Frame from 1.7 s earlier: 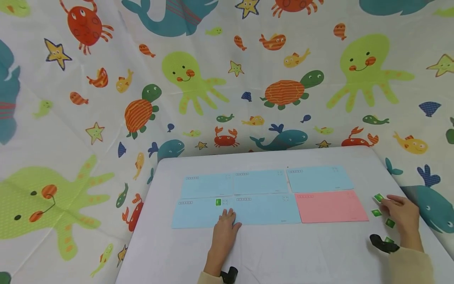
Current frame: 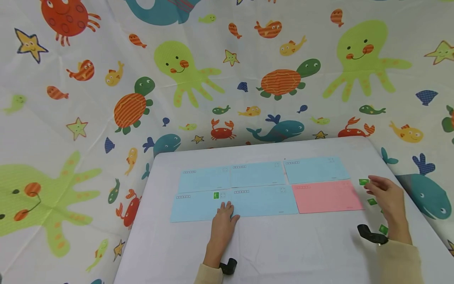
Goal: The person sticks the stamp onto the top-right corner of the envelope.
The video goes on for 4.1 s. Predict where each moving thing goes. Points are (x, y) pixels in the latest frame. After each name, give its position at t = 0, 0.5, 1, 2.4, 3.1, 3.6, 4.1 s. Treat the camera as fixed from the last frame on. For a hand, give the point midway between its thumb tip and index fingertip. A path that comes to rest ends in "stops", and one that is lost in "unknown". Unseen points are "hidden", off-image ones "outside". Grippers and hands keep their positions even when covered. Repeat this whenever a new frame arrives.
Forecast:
green postage stamp: (364, 182) (353, 181) (342, 180) (319, 178) (301, 182) (293, 183) (285, 185)
right hand: (367, 180) (355, 179) (344, 178) (319, 176) (301, 178) (293, 181) (284, 183)

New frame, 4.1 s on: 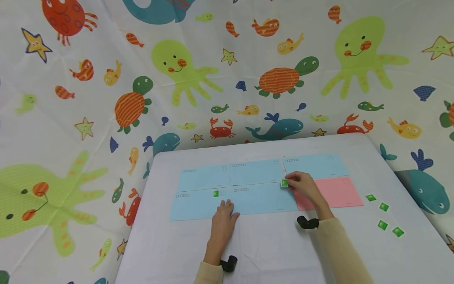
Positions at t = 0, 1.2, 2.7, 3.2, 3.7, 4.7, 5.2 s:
green postage stamp: (284, 183) (276, 186) stops
right hand: (283, 181) (274, 184) (274, 186) (276, 182) (289, 179) (332, 190) (357, 193)

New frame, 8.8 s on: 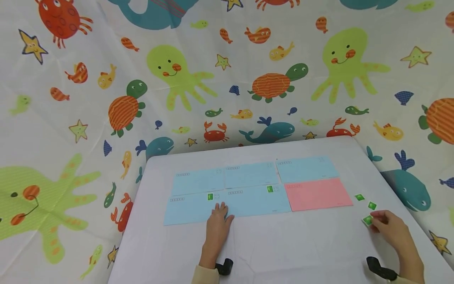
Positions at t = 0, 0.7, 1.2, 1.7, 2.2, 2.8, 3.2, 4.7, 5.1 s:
green postage stamp: (368, 220) (362, 208) (361, 205) (364, 209) (365, 213) (362, 212) stops
left hand: (226, 213) (226, 211) (227, 211) (226, 210) (225, 209) (226, 206) (240, 205) (286, 205) (292, 205)
right hand: (371, 219) (366, 208) (363, 205) (364, 209) (366, 212) (365, 212) stops

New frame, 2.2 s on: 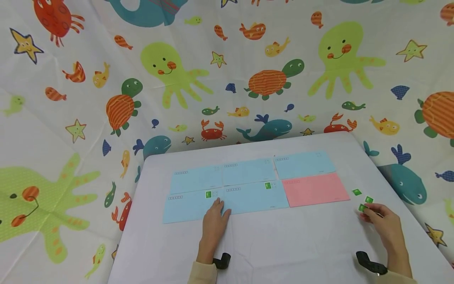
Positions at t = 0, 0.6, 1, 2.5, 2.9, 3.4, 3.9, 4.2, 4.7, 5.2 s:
green postage stamp: (362, 208) (360, 207) (358, 207) (359, 208) (358, 208) (359, 208) (355, 200) (350, 192) (344, 185) (337, 181)
left hand: (223, 208) (224, 204) (238, 203) (284, 202) (289, 202) stops
right hand: (364, 208) (362, 207) (361, 207) (361, 209) (361, 209) (360, 209) (357, 202) (351, 194) (345, 186) (339, 181)

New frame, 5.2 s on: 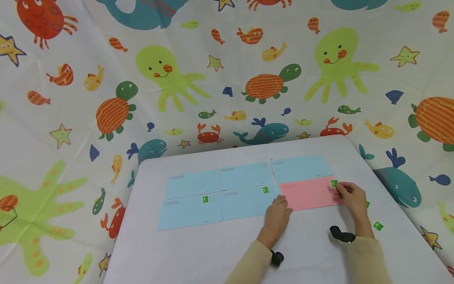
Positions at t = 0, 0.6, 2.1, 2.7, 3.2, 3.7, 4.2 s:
green postage stamp: (334, 184) (327, 182) stops
right hand: (336, 185) (330, 181) (326, 183) (327, 183) (333, 179) (340, 180) (349, 181)

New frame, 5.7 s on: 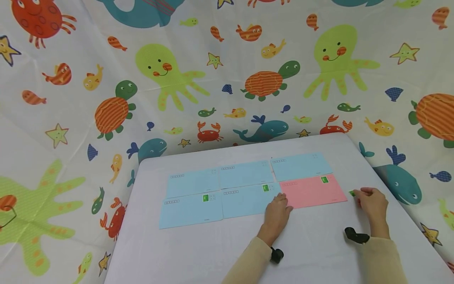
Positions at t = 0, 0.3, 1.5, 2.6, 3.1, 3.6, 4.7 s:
green postage stamp: (353, 193) (353, 193) (355, 192) (356, 193) (356, 192) (356, 192) (350, 182)
right hand: (359, 191) (357, 192) (358, 193) (358, 192) (358, 192) (359, 192) (353, 182)

